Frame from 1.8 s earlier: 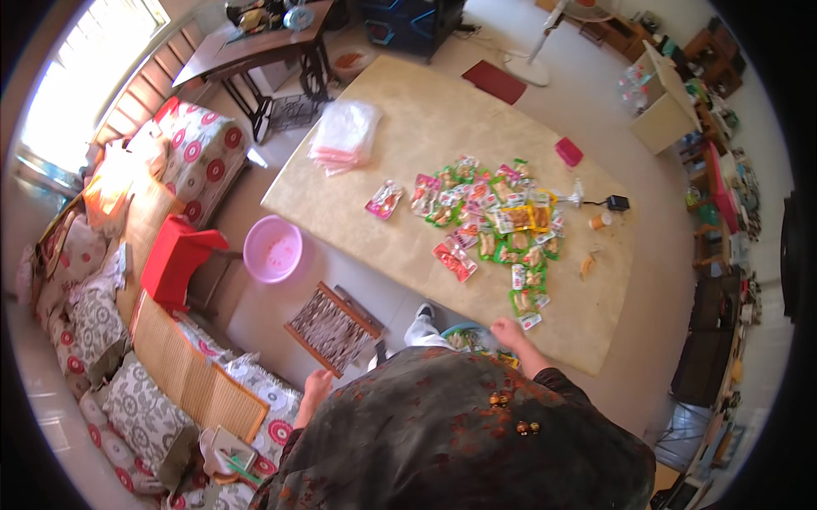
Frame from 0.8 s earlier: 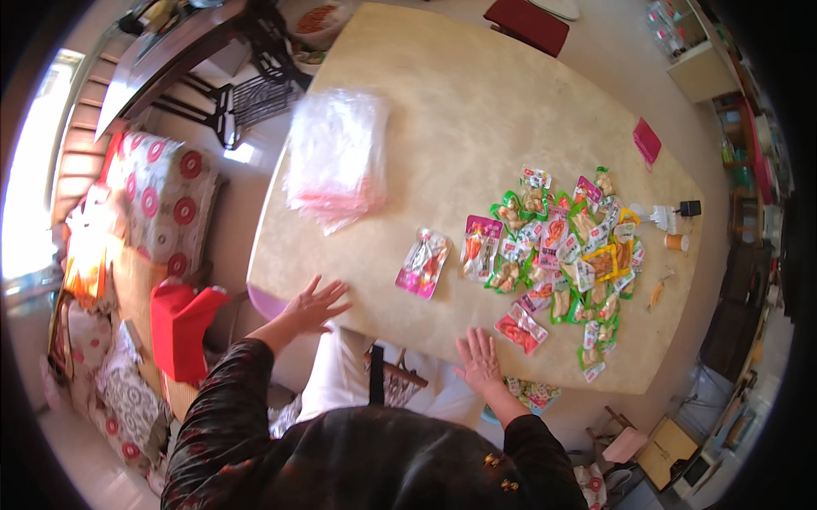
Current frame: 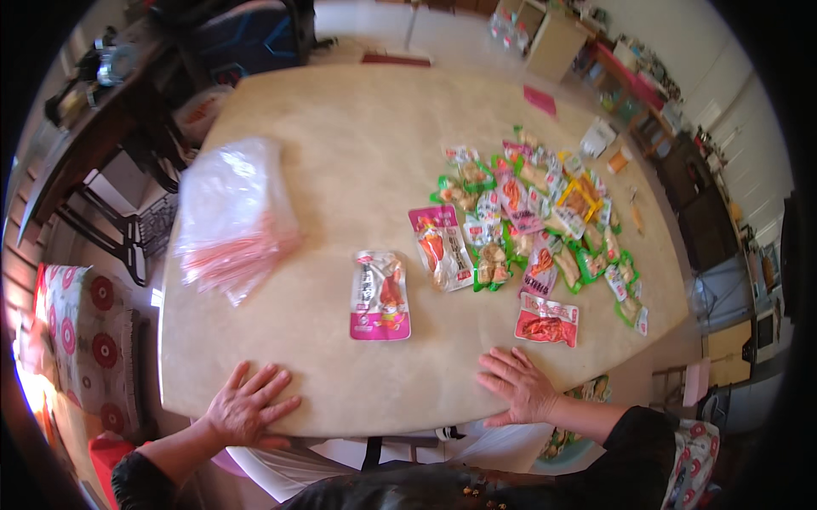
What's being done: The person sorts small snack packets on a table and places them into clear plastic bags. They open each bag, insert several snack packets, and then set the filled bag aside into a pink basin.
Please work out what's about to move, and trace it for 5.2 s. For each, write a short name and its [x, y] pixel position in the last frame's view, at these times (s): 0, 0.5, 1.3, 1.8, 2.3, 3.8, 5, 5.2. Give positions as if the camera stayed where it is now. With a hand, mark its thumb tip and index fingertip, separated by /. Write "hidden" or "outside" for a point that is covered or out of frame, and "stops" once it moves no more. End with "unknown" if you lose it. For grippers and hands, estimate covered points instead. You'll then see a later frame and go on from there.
pink and silver snack packet: [380, 296] [380, 296] [364, 284] [357, 293] [351, 295] [367, 335] [244, 356] [244, 356]
pink and silver snack packet: [442, 246] [442, 246] [442, 246] [421, 245] [433, 295] [410, 342] [295, 365] [295, 365]
left hand: [284, 448]/[293, 404] [293, 389]/[280, 345] [381, 351]/[366, 302] [381, 348]/[361, 304] [380, 345]/[358, 304] [366, 357]/[366, 331] [387, 373]/[389, 328] [418, 384]/[421, 342]
right hand: [484, 423]/[480, 376] [490, 361]/[498, 330] [373, 329]/[376, 296] [409, 269]/[414, 245] [435, 304]/[456, 257] [425, 315]/[435, 288] [541, 295]/[553, 283] [564, 248]/[575, 240]

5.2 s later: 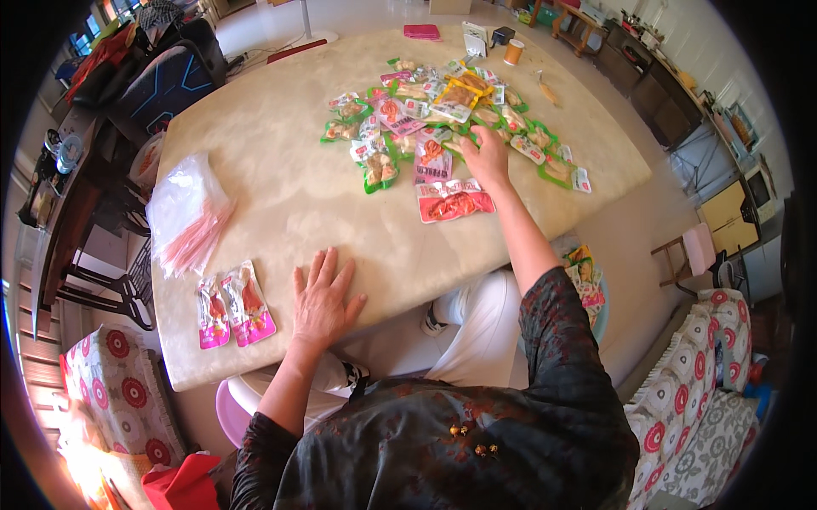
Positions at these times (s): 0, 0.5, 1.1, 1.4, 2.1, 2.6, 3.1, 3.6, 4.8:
yellow snack packet: [457, 98] [452, 96] [328, 146] [300, 197] stops
yellow snack packet: [475, 84] [475, 84] [475, 84] [475, 84] [475, 84] [467, 85] [465, 89] [469, 83] [351, 282]
left hand: [359, 299]/[348, 260] [356, 303]/[342, 267] [360, 295]/[346, 261] [361, 294]/[347, 262] [358, 307]/[342, 272] [364, 297]/[349, 264] [360, 296]/[346, 264] [360, 299]/[346, 265] [334, 285]/[341, 280]
right hand: [461, 140]/[473, 130] [446, 107]/[475, 99] [337, 165]/[333, 145] [325, 227]/[323, 205] [458, 97]/[482, 79] [485, 98]/[489, 98] [474, 103]/[483, 83] [484, 91]/[485, 88] [346, 232]/[340, 225]

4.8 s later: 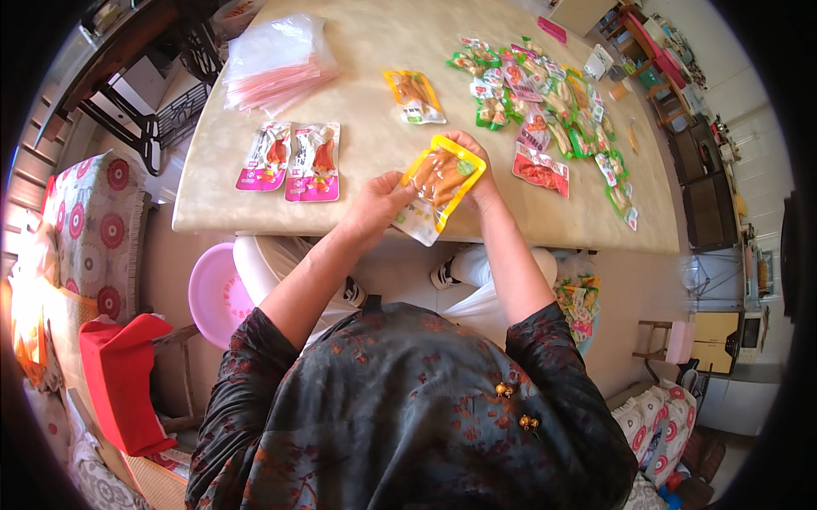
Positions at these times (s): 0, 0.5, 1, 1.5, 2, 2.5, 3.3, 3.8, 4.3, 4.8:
pink and silver snack packet: [266, 157] [266, 157] [266, 157] [266, 157] [266, 139] [348, 81] [341, 70] stops
pink and silver snack packet: [314, 162] [314, 162] [314, 162] [317, 161] [319, 160] [399, 95] [383, 80] stops
yellow snack packet: [414, 96] [414, 96] [415, 85] [401, 41] stops
yellow snack packet: [438, 186] [367, 99] [369, 87] [359, 43] stops
stack of clear zip bags: [277, 64] [277, 64] [277, 64] [277, 64] [277, 64] [277, 64] [271, 57] [261, 52] [260, 61] [260, 61]
left hand: [413, 184]/[419, 184] [368, 118]/[366, 113] [425, 130]/[420, 103] [409, 70]/[406, 51] [309, 195]/[311, 150] [394, 120]/[406, 86] [283, 81]/[277, 57] [279, 94]/[285, 69] [252, 73]/[256, 73] [260, 58]/[257, 57]
right hand: [444, 144]/[441, 136] [441, 154]/[439, 154] [437, 156]/[437, 157] [437, 159]/[437, 162] [438, 158]/[438, 156] stops

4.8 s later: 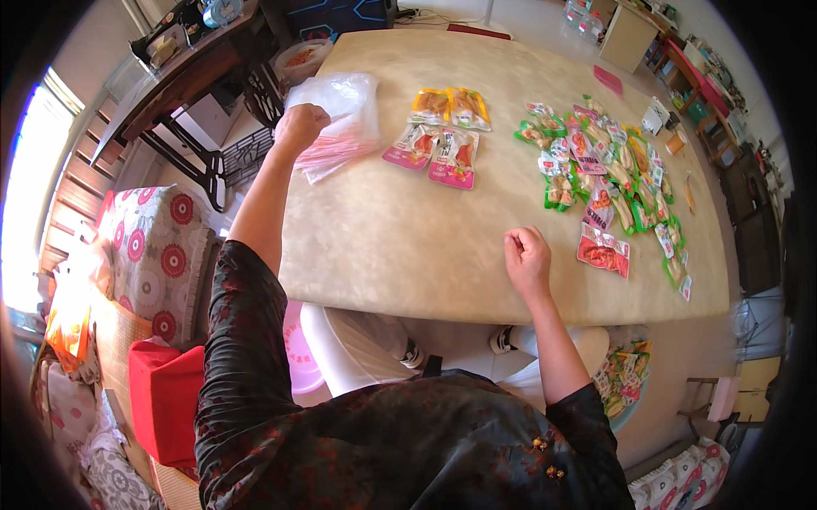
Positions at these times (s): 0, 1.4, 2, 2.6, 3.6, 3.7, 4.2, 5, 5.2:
pink and silver snack packet: [414, 145] [414, 145] [414, 145] [415, 137] [439, 317] [440, 311] [441, 282] [462, 226] [452, 230]
single clear zip bag: [329, 105] [466, 227] [489, 225] [484, 228] [464, 238] stops
left hand: [327, 122]/[323, 120] [490, 256]/[495, 251] [471, 277]/[472, 242] [426, 146]/[404, 139] [429, 310]/[431, 295] [431, 305]/[432, 290] [429, 310]/[411, 259] [449, 252]/[455, 250] [446, 263]/[451, 259]
right hand: [509, 238]/[511, 238] [519, 257]/[529, 256] [525, 268]/[521, 264] [524, 277]/[518, 272] [495, 278]/[500, 278] [494, 280]/[499, 280] [490, 286]/[493, 284] stops

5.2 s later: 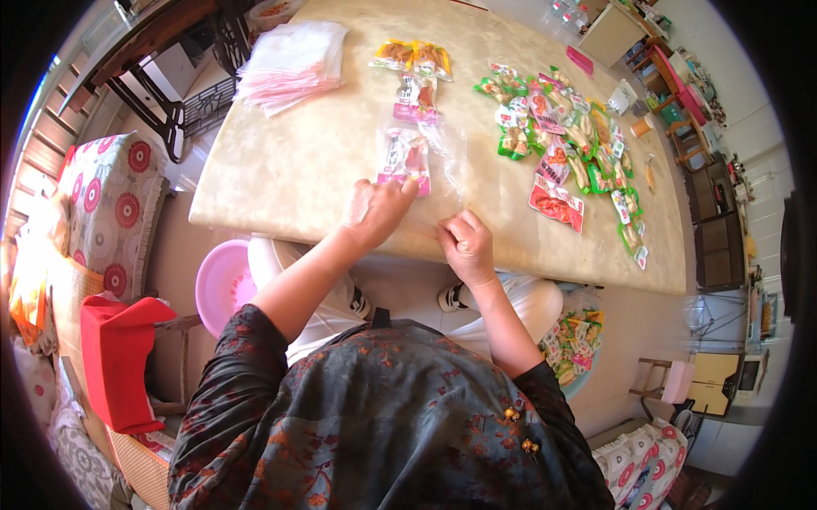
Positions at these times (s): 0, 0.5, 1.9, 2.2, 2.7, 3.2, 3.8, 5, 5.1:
pink and silver snack packet: [405, 161] [393, 150] [399, 133] stops
pink and silver snack packet: [416, 98] [416, 98] [335, 247] [371, 262] [420, 201] [448, 173] [444, 148] stops
single clear zip bag: [416, 172] [408, 169] [410, 171] [408, 167] [414, 167] [422, 168] [433, 166] [401, 173] [401, 175]
left hand: [396, 199]/[401, 196] [384, 195]/[387, 189] [316, 255]/[318, 234] [348, 269]/[354, 251] [403, 211]/[410, 189] [431, 192]/[431, 159] [436, 183]/[439, 171] [398, 78]/[390, 73] [402, 67]/[389, 69]
right hand: [441, 227]/[443, 227] [431, 233]/[436, 236] [430, 224]/[434, 225] [429, 223]/[430, 218] [444, 225]/[438, 215] [443, 231]/[442, 220] [450, 235]/[447, 227] [423, 237]/[425, 237] [423, 239]/[425, 239]

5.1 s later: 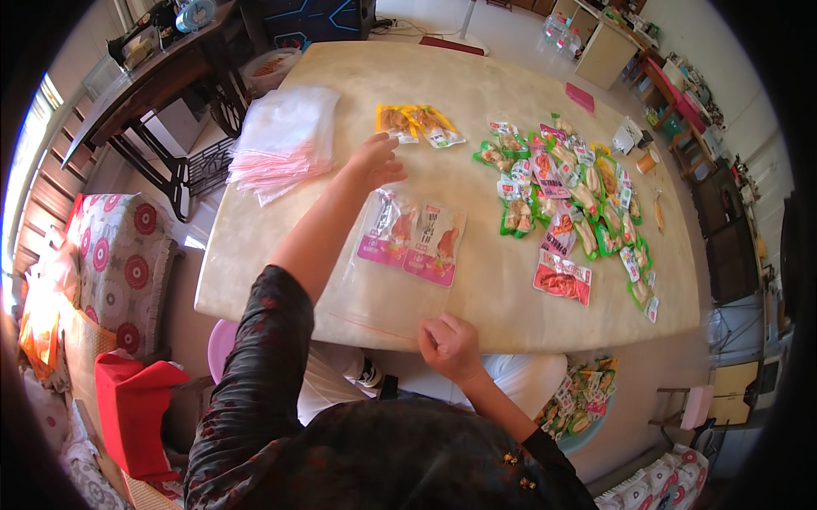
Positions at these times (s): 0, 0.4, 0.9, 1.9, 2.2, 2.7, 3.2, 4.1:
yellow snack packet: [396, 124] [372, 148] [292, 275] [397, 282] [390, 292] [402, 211] [395, 212] [403, 217]
single clear zip bag: [400, 265] [402, 266] [401, 263] [406, 253] [408, 255] [408, 249] [407, 247] [416, 256]
left hand: [396, 138]/[385, 138] [358, 148]/[349, 149] [274, 282]/[275, 266] [383, 288]/[387, 263] [373, 300]/[376, 272] [389, 219]/[389, 202] [392, 239]/[391, 225] [440, 136]/[410, 123]
right hand: [425, 330]/[427, 331] [426, 326]/[428, 326] [428, 316]/[431, 318] [433, 306]/[432, 302] [436, 304]/[436, 298] [426, 303]/[425, 299] [426, 308]/[423, 305] [416, 328]/[418, 322]

